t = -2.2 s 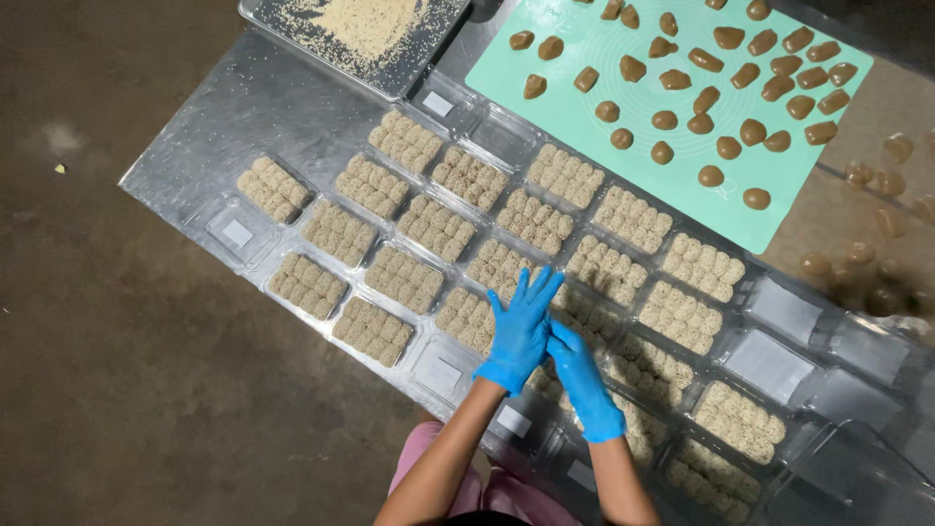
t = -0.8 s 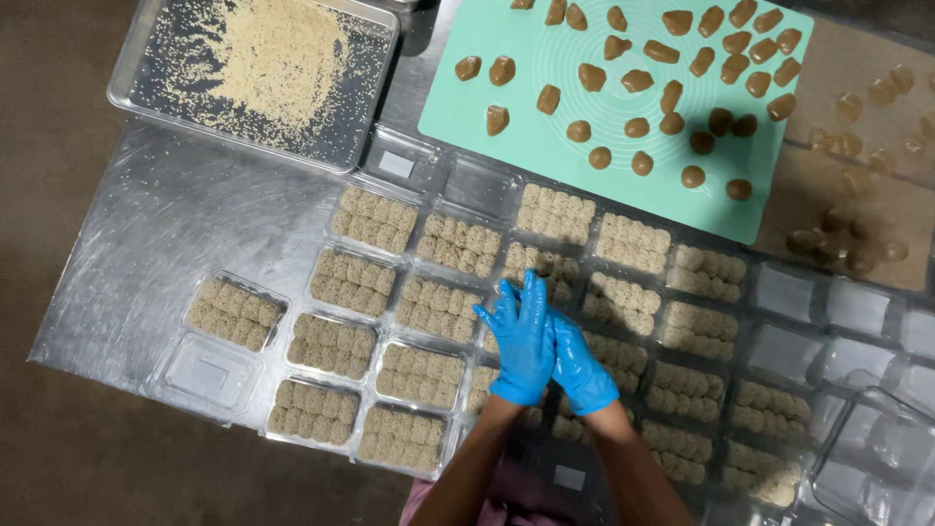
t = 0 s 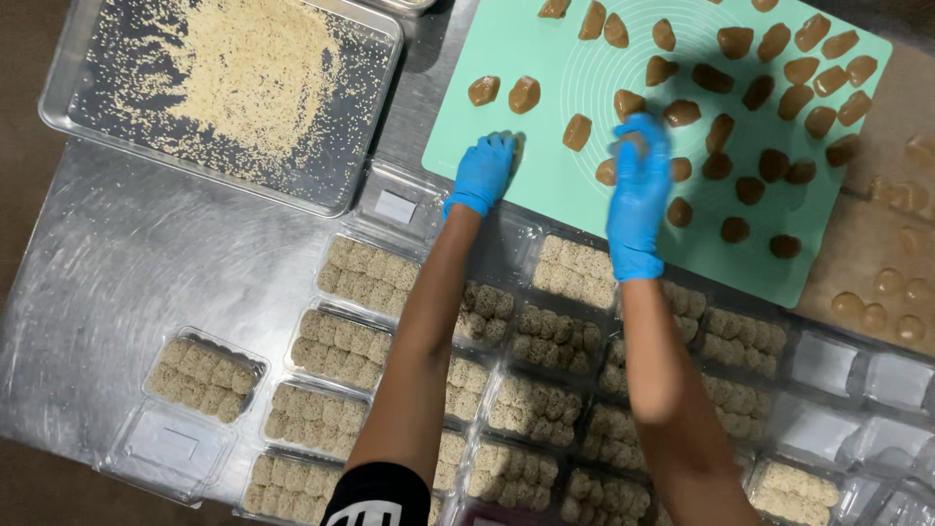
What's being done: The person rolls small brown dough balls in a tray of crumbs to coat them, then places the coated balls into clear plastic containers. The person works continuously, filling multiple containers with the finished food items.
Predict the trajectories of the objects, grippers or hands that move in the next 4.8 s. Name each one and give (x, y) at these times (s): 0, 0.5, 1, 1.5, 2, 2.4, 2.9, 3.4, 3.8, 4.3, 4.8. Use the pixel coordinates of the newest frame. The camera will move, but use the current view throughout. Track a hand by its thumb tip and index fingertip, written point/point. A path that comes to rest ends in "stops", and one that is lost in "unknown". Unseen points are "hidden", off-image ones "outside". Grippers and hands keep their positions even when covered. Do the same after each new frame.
brown dough piece: (631, 143) (566, 157) (566, 157) (566, 157) (566, 157) (566, 157) (566, 157) hidden hidden hidden hidden
brown dough piece: (542, 217) (561, 252) (587, 396) (593, 428) (603, 442) (608, 458) (607, 433) (591, 433) (578, 433) (595, 396) (609, 363)
brown dough piece: (577, 133) (577, 133) (577, 133) (577, 133) (577, 133) (577, 133) (577, 133) (577, 133) (577, 133) (577, 133) (593, 148)
left hand: (505, 152)/(506, 140) (523, 252)/(521, 221) (570, 386)/(561, 384) (578, 411)/(586, 388) (578, 427)/(593, 415) (582, 438)/(599, 416) (584, 418)/(586, 396) (601, 441)/(607, 428) (576, 412)/(595, 377) (612, 439)/(607, 379) (589, 180)/(570, 169)
right hand: (618, 152)/(635, 123) (560, 258)/(563, 244) (594, 390)/(600, 358) (604, 433)/(597, 417) (610, 432)/(612, 411) (596, 452)/(599, 442) (617, 425)/(612, 412) (608, 427)/(601, 418) (590, 420)/(593, 403) (595, 411)/(585, 399) (602, 329)/(577, 316)

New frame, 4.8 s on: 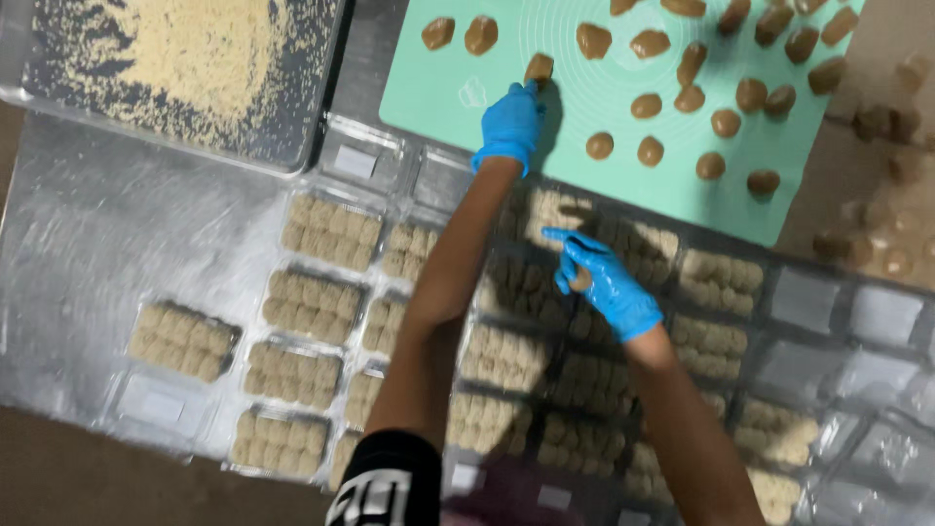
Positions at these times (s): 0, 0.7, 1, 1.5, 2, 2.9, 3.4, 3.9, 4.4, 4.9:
brown dough piece: (580, 279) (561, 93) (561, 93) (561, 93) hidden hidden hidden hidden hidden hidden
brown dough piece: (539, 69) (545, 169) (587, 269) (638, 455) (616, 475) (616, 458) (558, 457) hidden hidden hidden
left hand: (546, 107)/(527, 99) (532, 189)/(529, 171) (555, 267)/(557, 254) (581, 371)/(589, 343) (563, 393)/(569, 377) (562, 370)/(562, 355) (551, 394)/(558, 376) (527, 378)/(532, 338) (517, 338)/(490, 302) (451, 289)/(444, 259)
right hand: (568, 247)/(545, 239) (556, 187)/(568, 144) (579, 257)/(573, 247) (603, 396)/(612, 381) (608, 398)/(604, 376) (599, 401)/(601, 387) (565, 387)/(558, 376) (537, 369)/(537, 345) (515, 325)/(495, 307) (513, 105)/(526, 61)

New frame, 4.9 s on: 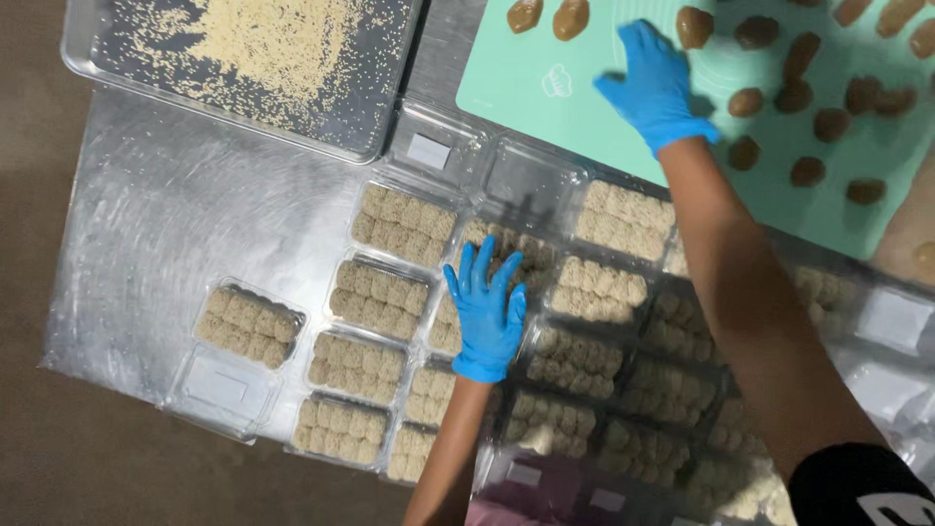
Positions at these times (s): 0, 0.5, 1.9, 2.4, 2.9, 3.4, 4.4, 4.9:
brown dough piece: (571, 18) (627, 49) (621, 403) (605, 417) (595, 404) (608, 398) hidden hidden
left hand: (525, 287)/(520, 254) (536, 278)/(546, 255) (607, 411)/(612, 394) (590, 384)/(597, 367) (588, 403)/(586, 372) (597, 417)/(605, 373) (609, 400)/(625, 373) (588, 404)/(582, 315)
right hand: (600, 81)/(622, 29) (653, 47)/(635, 35) (632, 403)/(633, 391) (614, 427)/(619, 401) (603, 416)/(612, 381) (611, 422)/(616, 413) (605, 374)/(588, 354) (562, 378)/(552, 364)

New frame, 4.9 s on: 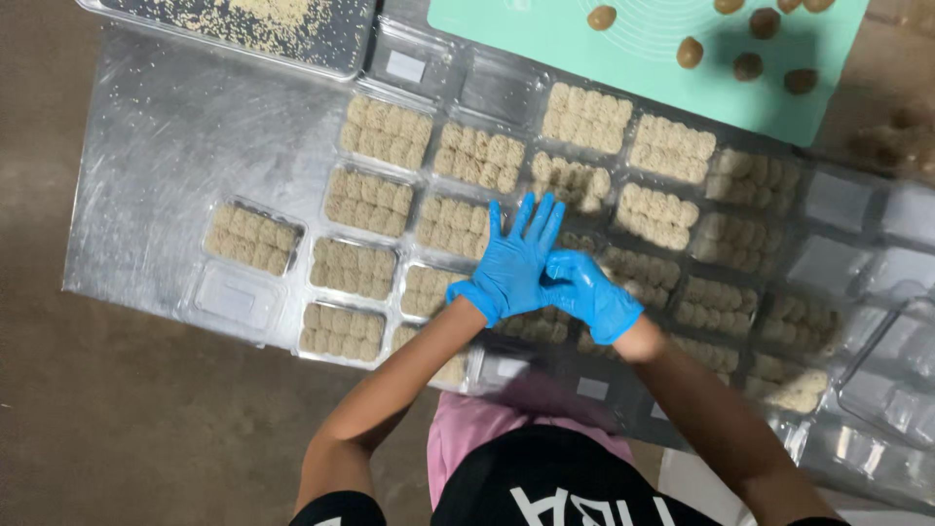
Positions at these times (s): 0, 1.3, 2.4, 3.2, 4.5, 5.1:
brown dough piece: hidden (583, 124) (647, 265) (640, 257) hidden outside
left hand: (564, 290)/(554, 207) (570, 132)/(574, 115) (646, 279)/(645, 269) (631, 265)/(631, 238) (545, 180)/(557, 128) (452, 65)/(462, 53)
right hand: (542, 282)/(533, 273) (585, 136)/(586, 122) (662, 271)/(657, 267) (647, 270)/(650, 254) (549, 199)/(530, 188) outside

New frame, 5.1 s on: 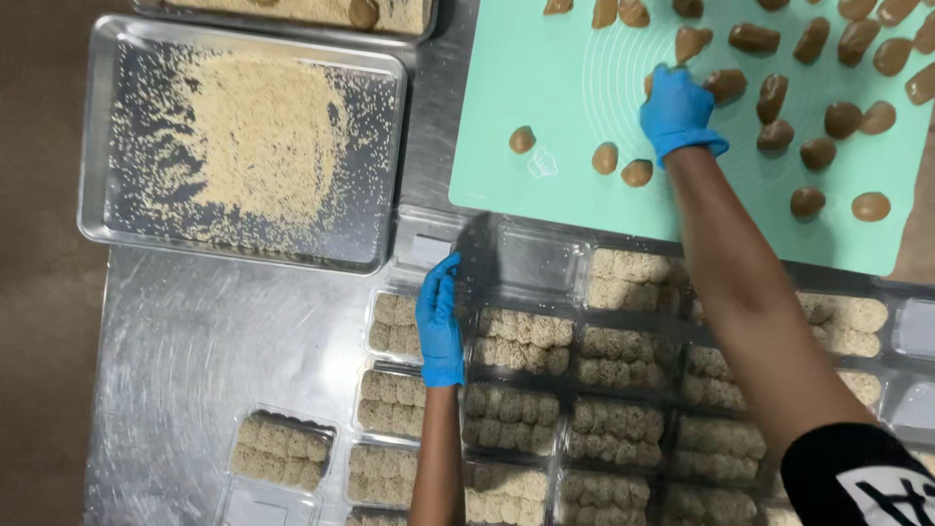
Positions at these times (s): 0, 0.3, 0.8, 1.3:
brown dough piece: (653, 85) (671, 104) (669, 380) (690, 428)
left hand: (450, 280)/(458, 258) (507, 293)/(521, 277) (657, 387)/(650, 359) (678, 444)/(678, 431)
right hand: (647, 97)/(657, 83) (676, 116)/(682, 101) (671, 394)/(670, 376) (709, 426)/(706, 414)

